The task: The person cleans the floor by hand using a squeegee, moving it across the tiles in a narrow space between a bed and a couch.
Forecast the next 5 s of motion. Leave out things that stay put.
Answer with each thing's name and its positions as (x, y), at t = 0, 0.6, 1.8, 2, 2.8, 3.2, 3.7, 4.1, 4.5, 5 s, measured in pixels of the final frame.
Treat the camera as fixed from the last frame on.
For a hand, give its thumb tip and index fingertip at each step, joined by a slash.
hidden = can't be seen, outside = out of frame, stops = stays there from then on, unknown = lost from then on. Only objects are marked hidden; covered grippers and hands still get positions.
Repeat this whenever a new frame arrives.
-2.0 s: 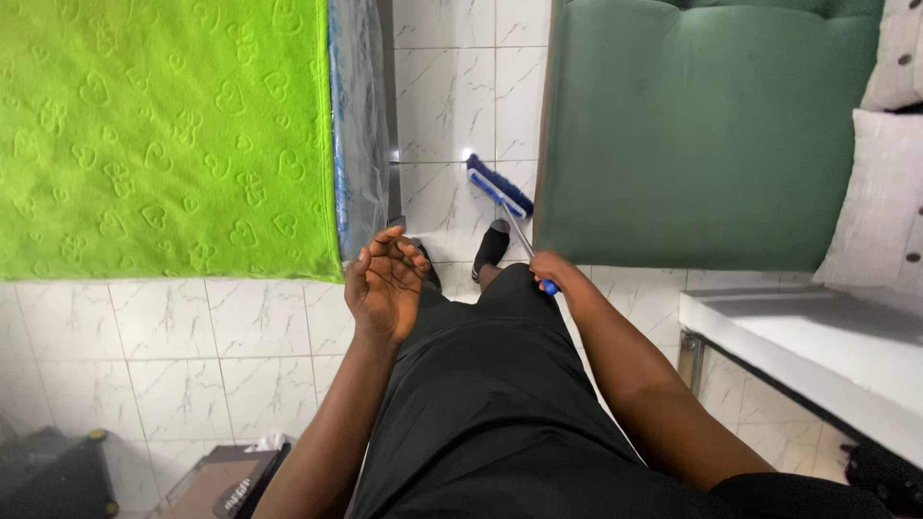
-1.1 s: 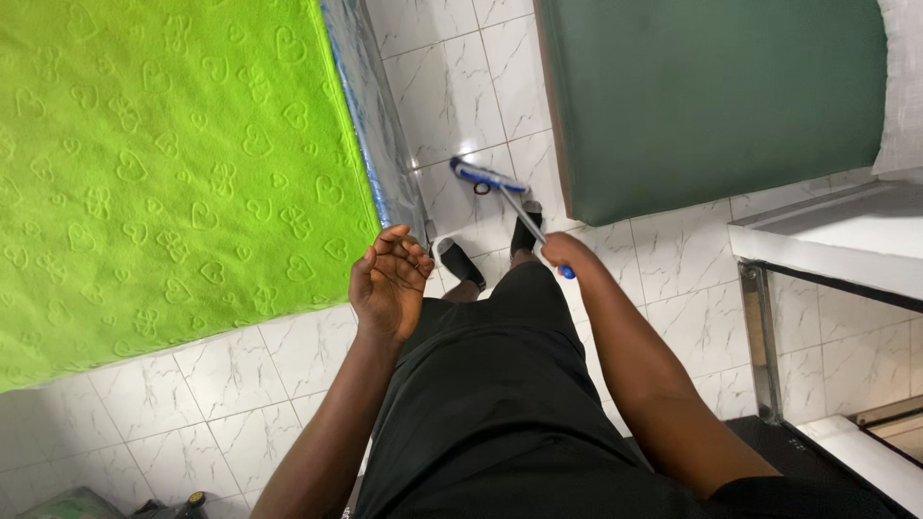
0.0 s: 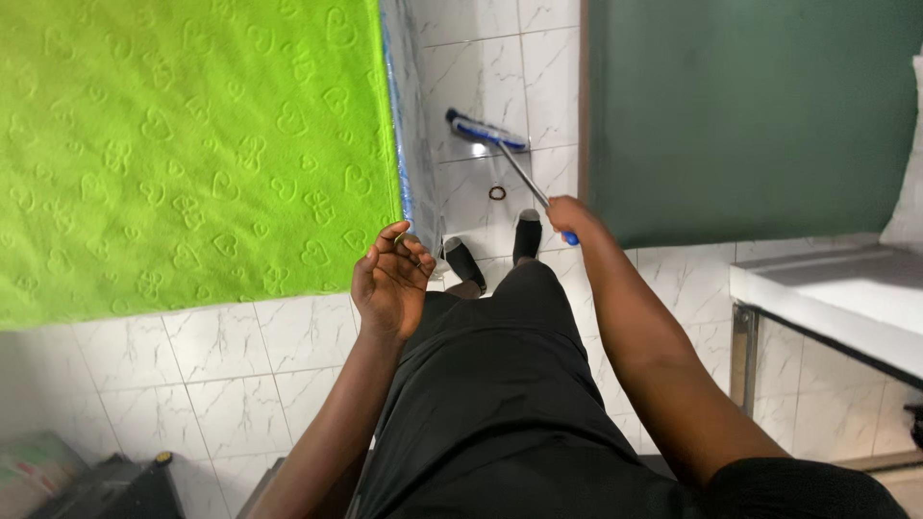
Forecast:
blue floor squeegee brush with metal handle: (519, 170) (504, 185) (526, 222) (533, 211) (539, 235) (529, 263) (542, 273) (526, 307) (538, 312) (570, 271)
left hand: (371, 249)/(403, 226) (390, 235)/(416, 208) (461, 301)/(478, 268) (468, 306)/(486, 273) (476, 325)/(495, 293) (452, 366)/(473, 335) (443, 397)/(467, 367) (447, 410)/(473, 384) (462, 408)/(489, 382) (511, 364)/(537, 338)
right hand: (549, 209)/(547, 211) (550, 222)/(545, 216) (574, 256)/(566, 243) (591, 234)/(575, 226) (592, 256)/(574, 244) (571, 292)/(567, 286) (582, 305)/(574, 290) (560, 342)/(557, 333) (571, 354)/(566, 341) (595, 314)/(596, 317)

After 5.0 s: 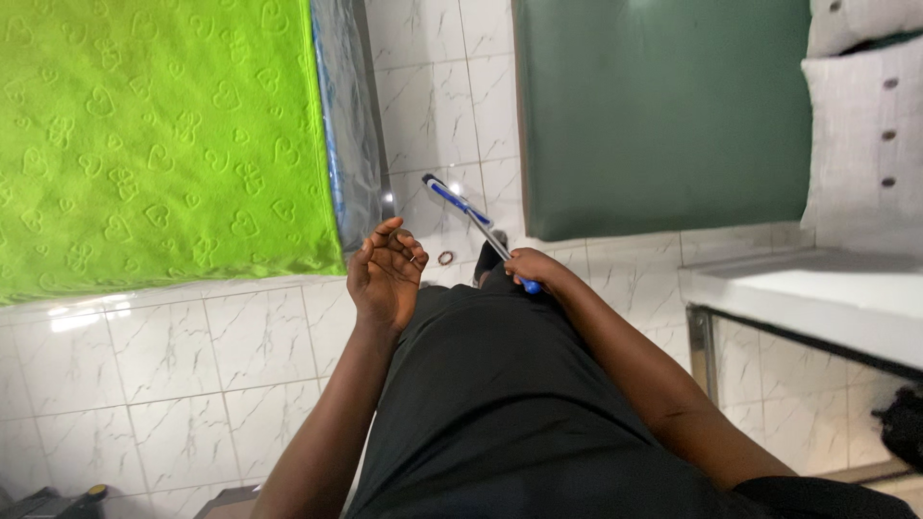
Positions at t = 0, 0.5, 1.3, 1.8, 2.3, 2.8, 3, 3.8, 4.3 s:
blue floor squeegee brush with metal handle: (483, 229) (497, 167) outside outside outside outside outside outside outside
left hand: (366, 241)/(397, 224) (408, 167)/(436, 151) outside outside outside outside outside outside outside
right hand: (509, 270)/(511, 274) (514, 195)/(518, 189) outside outside outside outside outside outside outside

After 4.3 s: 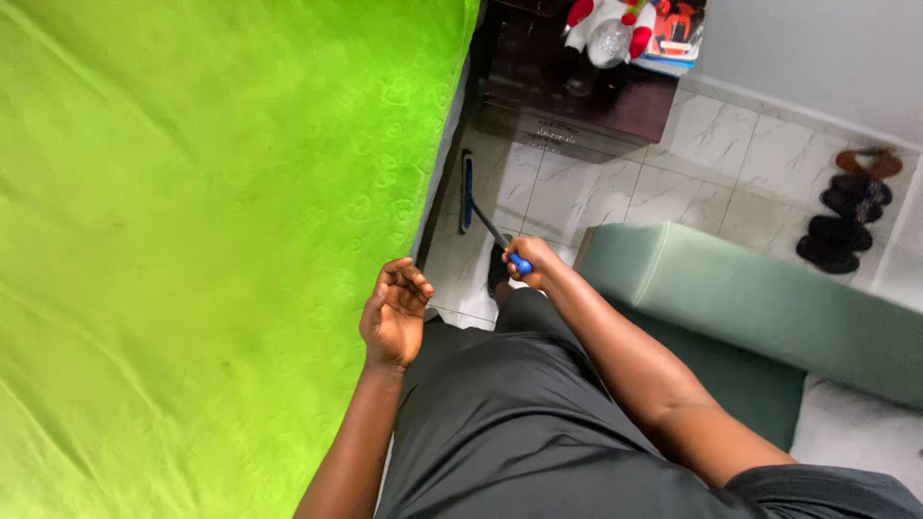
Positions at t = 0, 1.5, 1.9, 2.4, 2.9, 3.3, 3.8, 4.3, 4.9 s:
blue floor squeegee brush with metal handle: (486, 222) (533, 221) (551, 202) (522, 229) (526, 222) (505, 277) (495, 285) (514, 264) (511, 262)
left hand: (381, 286)/(407, 264) (422, 313)/(444, 298) (469, 337)/(481, 322) (507, 369)/(511, 348) (491, 387)/(496, 365) (477, 387)/(484, 364) (456, 385)/(464, 368) (469, 360)/(479, 344) (465, 370)/(472, 349)
right hand: (510, 248)/(509, 251) (557, 246)/(557, 248) (554, 233)/(554, 235) (539, 265)/(540, 263) (558, 254)/(556, 250) (539, 309)/(538, 297) (524, 324)/(519, 309) (543, 314)/(539, 299) (552, 311)/(543, 287)

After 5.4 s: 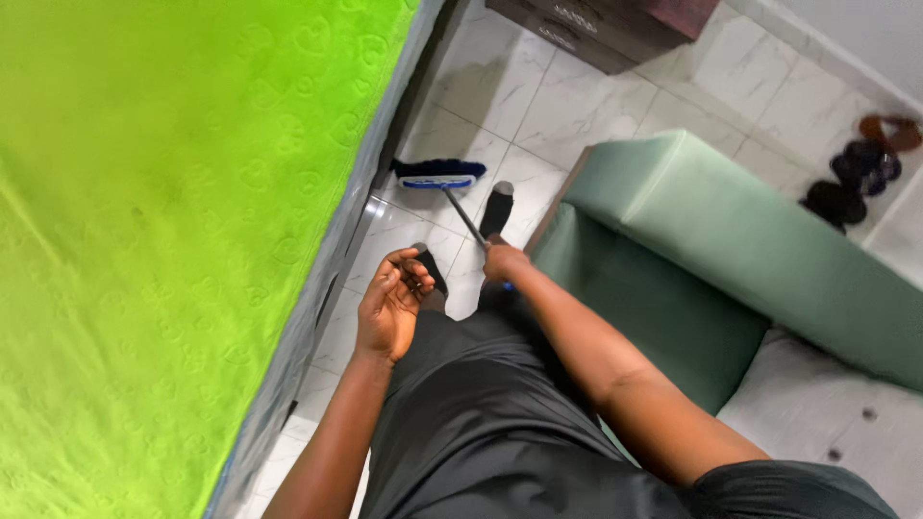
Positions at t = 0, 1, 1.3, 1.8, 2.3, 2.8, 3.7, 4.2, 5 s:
blue floor squeegee brush with metal handle: (461, 212) (463, 239) (439, 251) (450, 272) (436, 303) (431, 279) (387, 322) (362, 348) (377, 319)
left hand: (394, 272)/(412, 253) (344, 342)/(366, 324) (334, 362)/(356, 344) (342, 405)/(363, 380) (331, 453)/(349, 424) (289, 479)/(308, 448) outside/(203, 490) outside/(206, 511) outside
right hand: (492, 266)/(488, 240) (478, 292)/(485, 273) (450, 303)/(451, 293) (479, 328)/(478, 305) (461, 346)/(463, 342) (458, 324)/(461, 308) (412, 359)/(419, 354) (403, 363)/(420, 363) (404, 308)/(417, 299)

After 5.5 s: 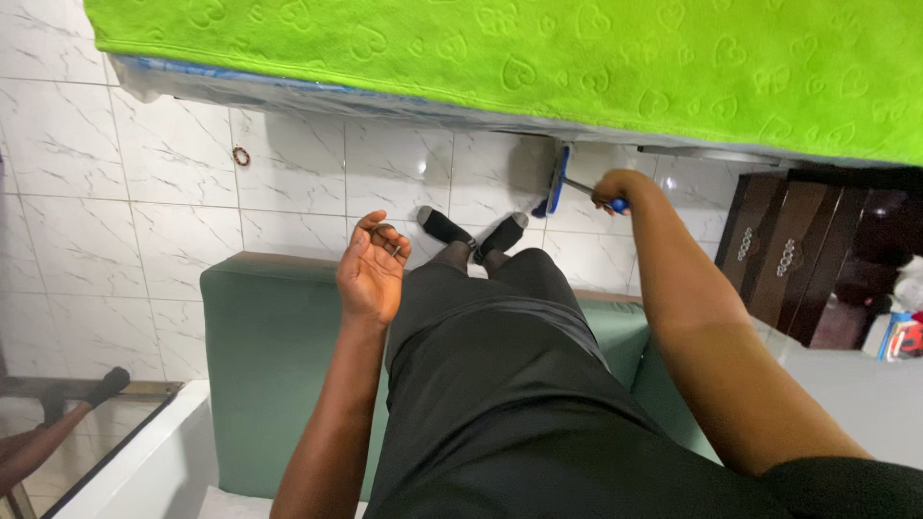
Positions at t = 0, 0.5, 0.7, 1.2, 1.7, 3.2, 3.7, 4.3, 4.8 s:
blue floor squeegee brush with metal handle: (575, 185) (480, 163) (440, 160) (472, 180) (507, 184) (442, 241) (513, 256) (409, 229) (523, 255)
left hand: (364, 235)/(379, 216) (306, 223)/(324, 206) (285, 226)/(303, 209) (300, 223)/(315, 203) (386, 237)/(392, 213) (485, 397)/(479, 374) (512, 392)/(503, 372) (532, 377)/(523, 358) (523, 375)/(516, 356)
right hand: (595, 205)/(597, 210) (486, 186)/(493, 189) (459, 184)/(468, 185) (509, 197)/(517, 203) (552, 191)/(564, 196) (492, 228)/(479, 220) (536, 233)/(532, 228) (438, 249)/(443, 248) (549, 212)/(541, 214)

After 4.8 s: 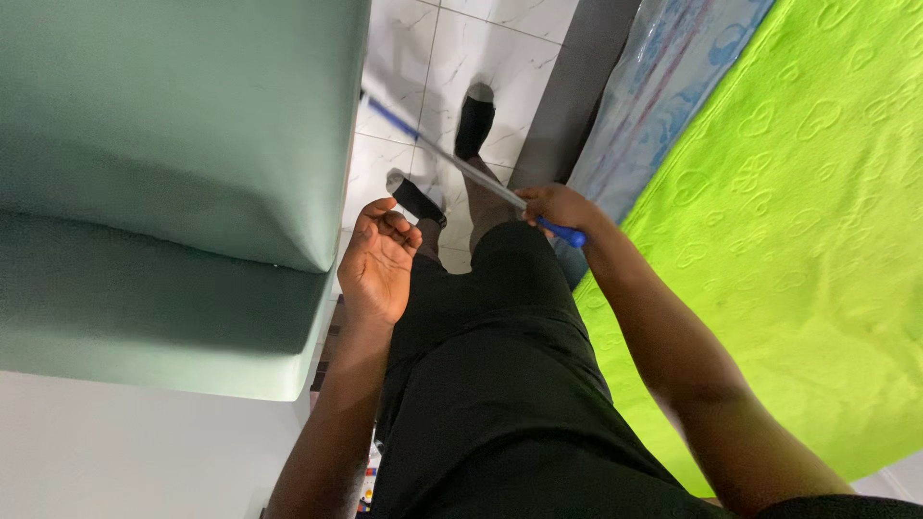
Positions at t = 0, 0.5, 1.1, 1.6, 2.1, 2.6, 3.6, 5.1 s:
blue floor squeegee brush with metal handle: (464, 169) (493, 33) (544, 27) (545, 139) (543, 117) (545, 90) (526, 40) hidden
left hand: (367, 226)/(389, 204) (367, 220)/(391, 199) (392, 192)/(413, 173) (426, 155)/(449, 137) (418, 63)/(449, 59) outside outside outside
right hand: (529, 213)/(516, 195) (529, 92)/(525, 92) (573, 86)/(575, 75) (582, 216)/(565, 206) (571, 196)/(569, 186) (581, 134)/(584, 143) (568, 96)/(571, 106) outside

